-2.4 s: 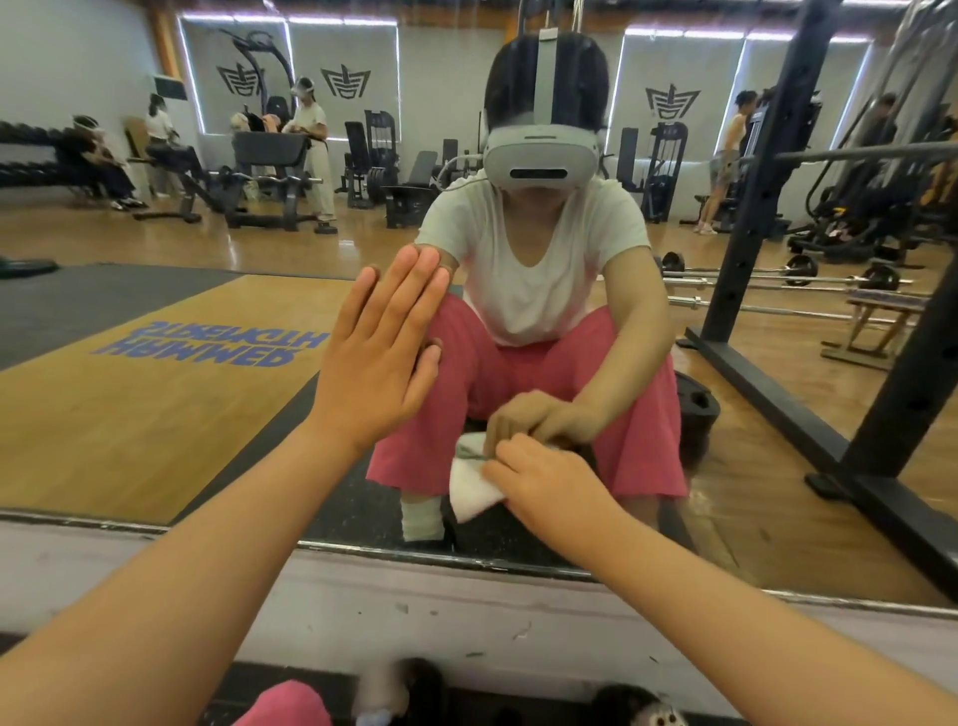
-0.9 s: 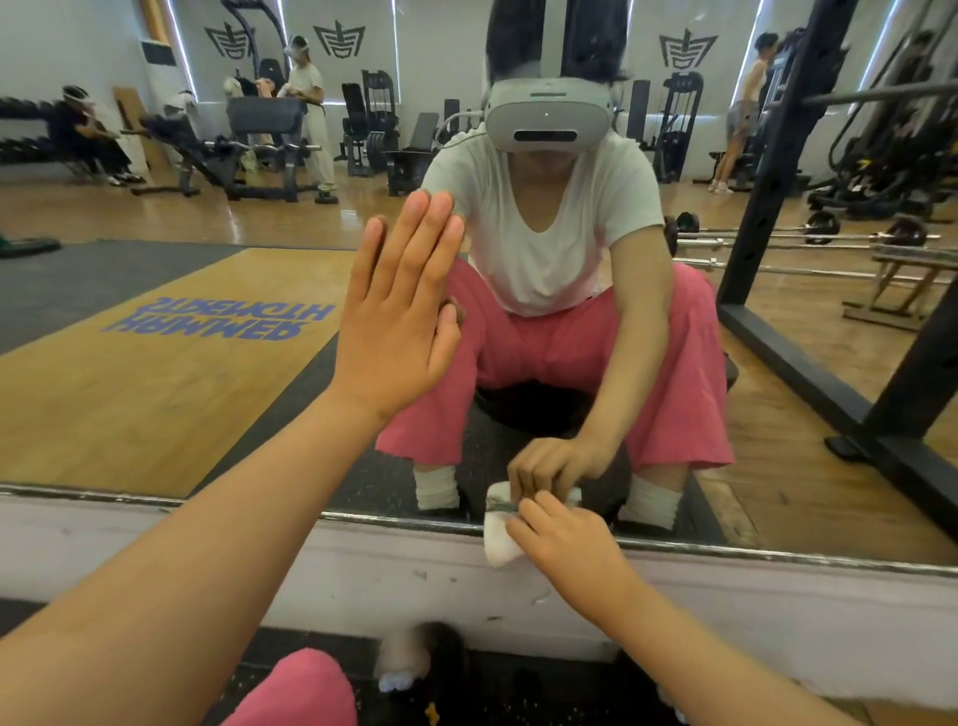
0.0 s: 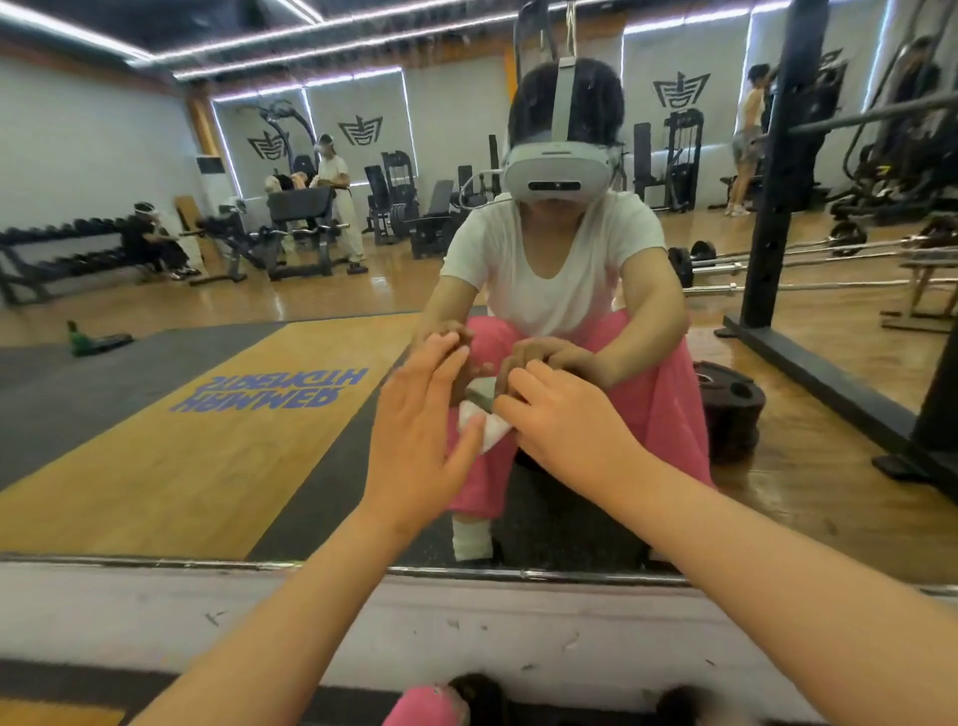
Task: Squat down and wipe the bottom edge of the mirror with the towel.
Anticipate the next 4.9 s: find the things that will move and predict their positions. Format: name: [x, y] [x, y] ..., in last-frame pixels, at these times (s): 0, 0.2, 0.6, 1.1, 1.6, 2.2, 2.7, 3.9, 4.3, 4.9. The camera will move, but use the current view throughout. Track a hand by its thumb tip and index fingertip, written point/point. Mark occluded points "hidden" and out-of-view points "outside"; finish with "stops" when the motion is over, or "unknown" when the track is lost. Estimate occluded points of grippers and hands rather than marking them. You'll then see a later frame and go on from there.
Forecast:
small white towel: [485, 425] [487, 425] [464, 377] [473, 437] [474, 425] [455, 442] [452, 427] [457, 571] [482, 540] [416, 492]
left hand: [480, 405]/[460, 344] [513, 445]/[497, 394] [440, 384]/[434, 367] [442, 450]/[472, 422] [452, 433]/[465, 416] [443, 446]/[452, 434] [431, 435]/[434, 422] [433, 567]/[448, 570] [461, 523]/[472, 533] [414, 504]/[406, 510]
right hand: [519, 411]/[512, 415] [506, 403]/[508, 405] [536, 375]/[530, 336] [548, 395]/[526, 332] [537, 434]/[502, 377] [533, 442]/[498, 382] [534, 464]/[494, 410] [498, 483]/[458, 442] [524, 492]/[472, 446] [529, 493]/[477, 450]

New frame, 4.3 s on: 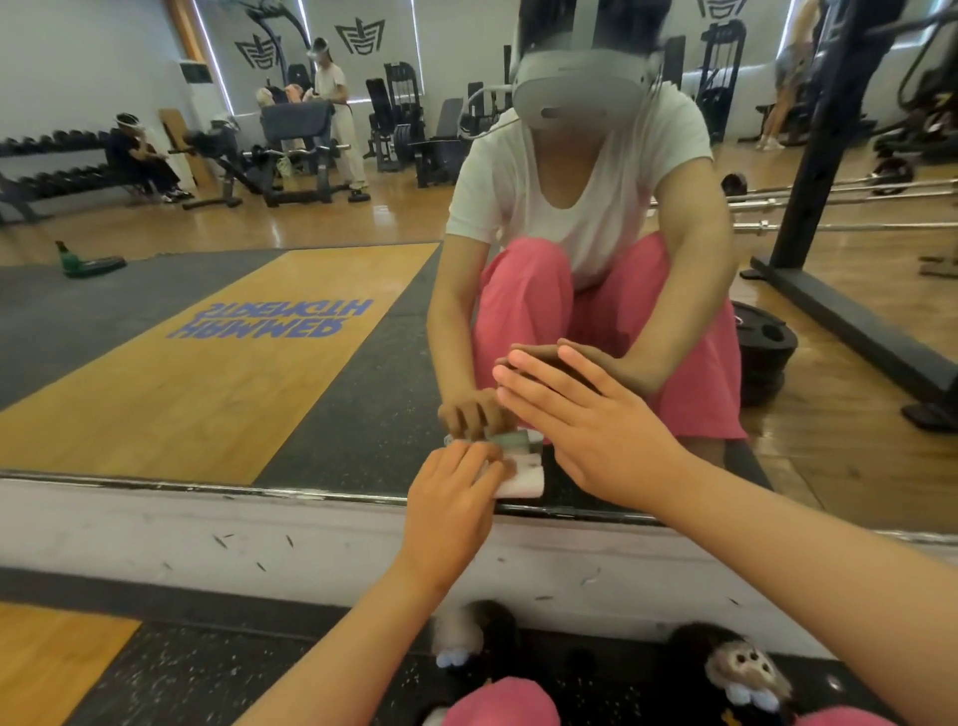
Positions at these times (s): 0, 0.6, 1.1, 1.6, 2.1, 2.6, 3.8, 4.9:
small white towel: [512, 476] [439, 422] [456, 478] [441, 493] [473, 379] [468, 261] [478, 231] [435, 344]
left hand: [489, 457]/[499, 468] [437, 435]/[428, 441] [444, 495]/[432, 497] [401, 515]/[417, 495] [451, 392]/[448, 386] [456, 282]/[434, 281] [461, 256]/[443, 255] [416, 366]/[409, 361]
right hand: [562, 425]/[504, 373] [569, 427]/[509, 377] [572, 426]/[512, 384] [570, 423]/[515, 382] [564, 412]/[521, 371] [591, 350]/[536, 310] [575, 357]/[537, 311] [552, 408]/[509, 373]

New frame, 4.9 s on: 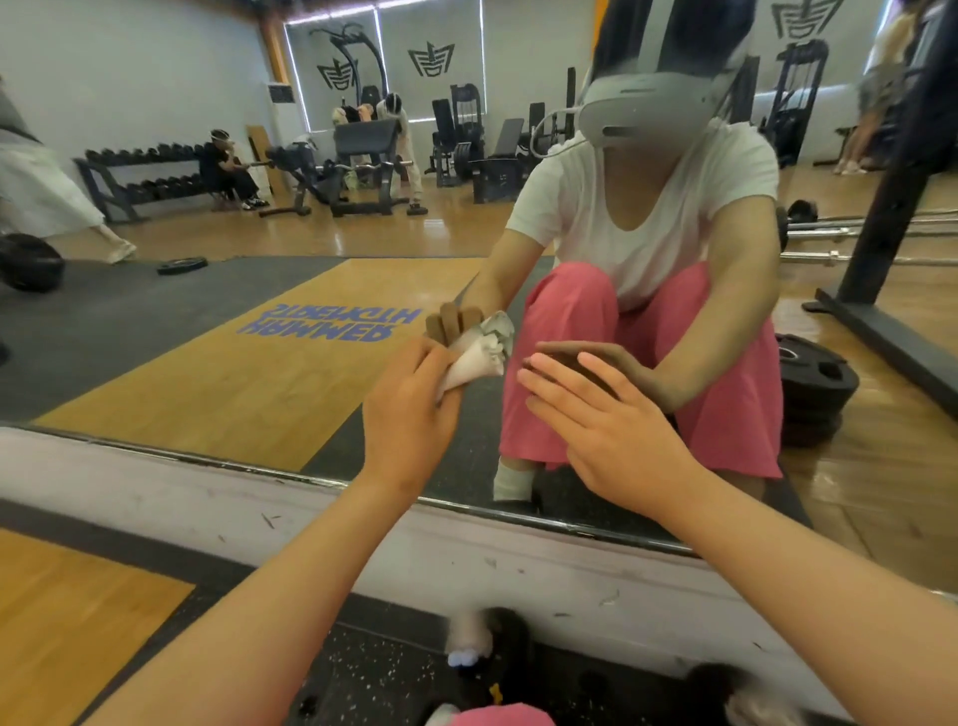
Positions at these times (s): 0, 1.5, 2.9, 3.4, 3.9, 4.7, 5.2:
small white towel: [472, 361] [492, 518] [444, 509] [440, 464] [451, 428] [449, 377] [454, 332]
left hand: [453, 379]/[447, 374] [479, 525]/[485, 511] [465, 514]/[447, 501] [457, 470]/[446, 460] [468, 438]/[457, 418] [467, 381]/[452, 364] [469, 341]/[464, 321]
right hand: [576, 429]/[539, 392] [570, 486]/[526, 446] [582, 505]/[532, 456] [573, 497]/[530, 459] [560, 452]/[533, 412] [586, 427]/[543, 384] [581, 386]/[548, 330]

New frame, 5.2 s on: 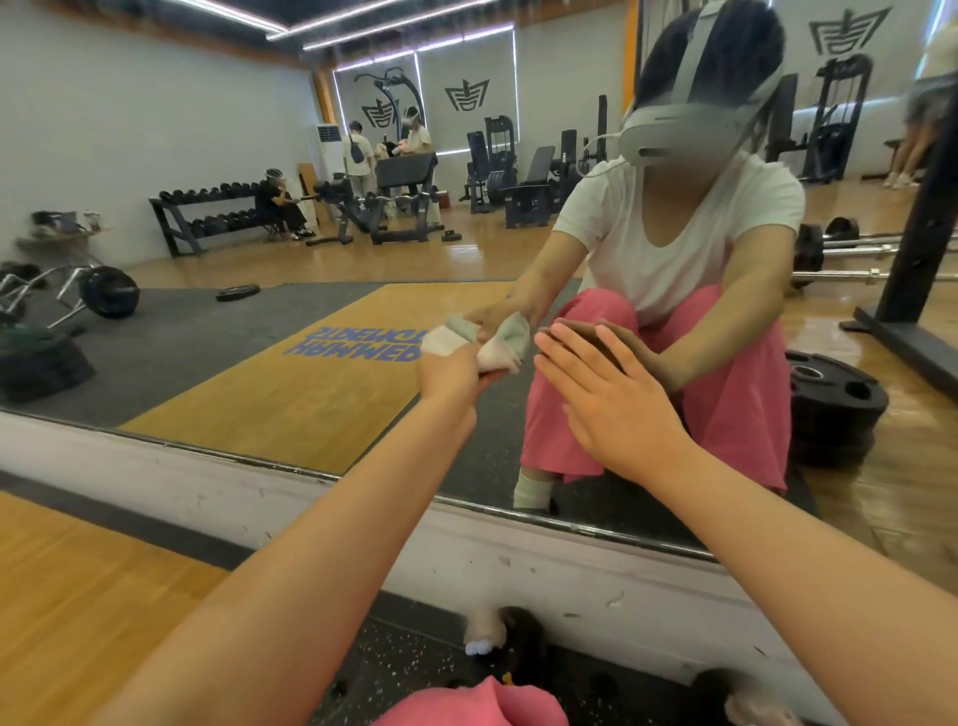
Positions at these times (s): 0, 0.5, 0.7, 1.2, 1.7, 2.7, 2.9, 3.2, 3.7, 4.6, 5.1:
small white towel: [469, 349] [461, 313] [458, 359] [456, 325] [456, 327] [458, 374] [467, 424] [454, 381] [481, 454] [482, 510] [446, 454]
left hand: [482, 357]/[478, 339] [471, 325]/[468, 310] [471, 365]/[463, 345] [471, 337]/[455, 323] [457, 328]/[440, 315] [438, 383]/[448, 368] [451, 425]/[456, 417] [438, 383]/[441, 376] [455, 453]/[465, 445] [455, 527]/[467, 510] [414, 464]/[421, 457]
right hand: [574, 395]/[547, 347] [589, 380]/[559, 328] [591, 386]/[561, 331] [585, 395]/[564, 338] [534, 384]/[514, 336] [491, 342]/[475, 317] [502, 378]/[476, 342] stops

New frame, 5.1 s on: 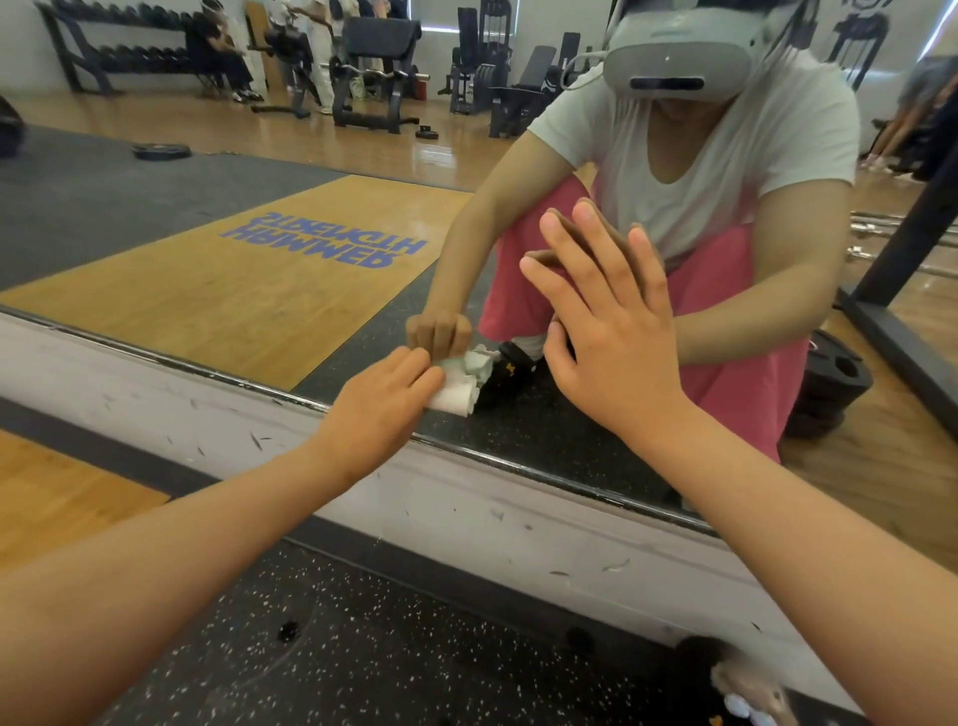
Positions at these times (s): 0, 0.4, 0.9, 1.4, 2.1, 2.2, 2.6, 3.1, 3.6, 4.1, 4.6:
small white towel: [452, 391] [444, 444] [477, 397] [482, 290] [497, 230] [499, 226] [455, 217] [410, 134] [413, 138] [390, 326] [383, 353]
left hand: [407, 398]/[421, 392] [398, 458]/[425, 443] [439, 397]/[457, 391] [456, 296]/[454, 289] [462, 235]/[464, 222] [467, 223]/[467, 211] [463, 211]/[429, 161] [393, 269]/[318, 169] [347, 267]/[317, 173] [342, 265]/[317, 177] [339, 288]/[319, 186]
right hand: [572, 308]/[538, 243] [570, 307]/[538, 243] [570, 307]/[539, 244] [566, 309]/[538, 243] [544, 294]/[546, 212] [524, 253]/[537, 157] [479, 210]/[467, 193] [464, 167]/[444, 121] [465, 170]/[455, 128] [436, 342]/[418, 327] [427, 362]/[413, 348]

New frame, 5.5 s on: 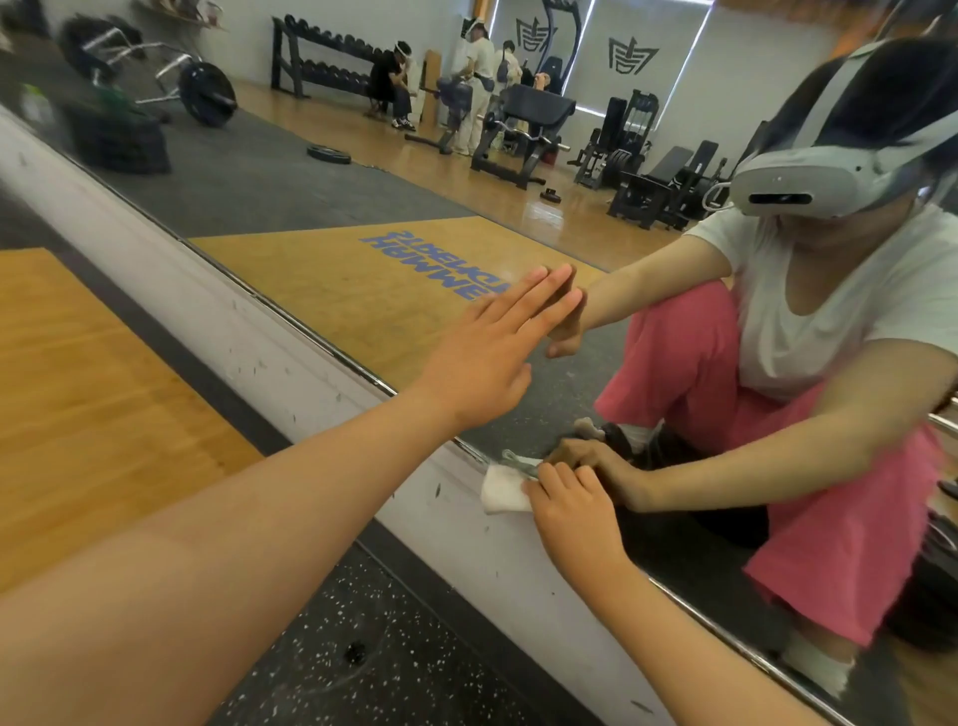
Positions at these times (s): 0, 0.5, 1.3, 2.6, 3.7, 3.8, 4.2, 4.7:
small white towel: [507, 489] [497, 450] [510, 417] [469, 438] [544, 327] [528, 351] [564, 290] [517, 323]
left hand: [516, 367]/[565, 292] [454, 395]/[467, 355] [505, 430]/[494, 426] [477, 444]/[467, 438] [545, 335]/[556, 341] [527, 358]/[540, 364] [564, 299]/[585, 300] [513, 326]/[527, 336]
right hand: [542, 527]/[539, 503] [537, 457]/[531, 454] [547, 442]/[528, 412] [701, 403]/[685, 363] [691, 402]/[681, 362] [692, 403]/[682, 363] [686, 392]/[681, 363] [638, 375]/[624, 353]

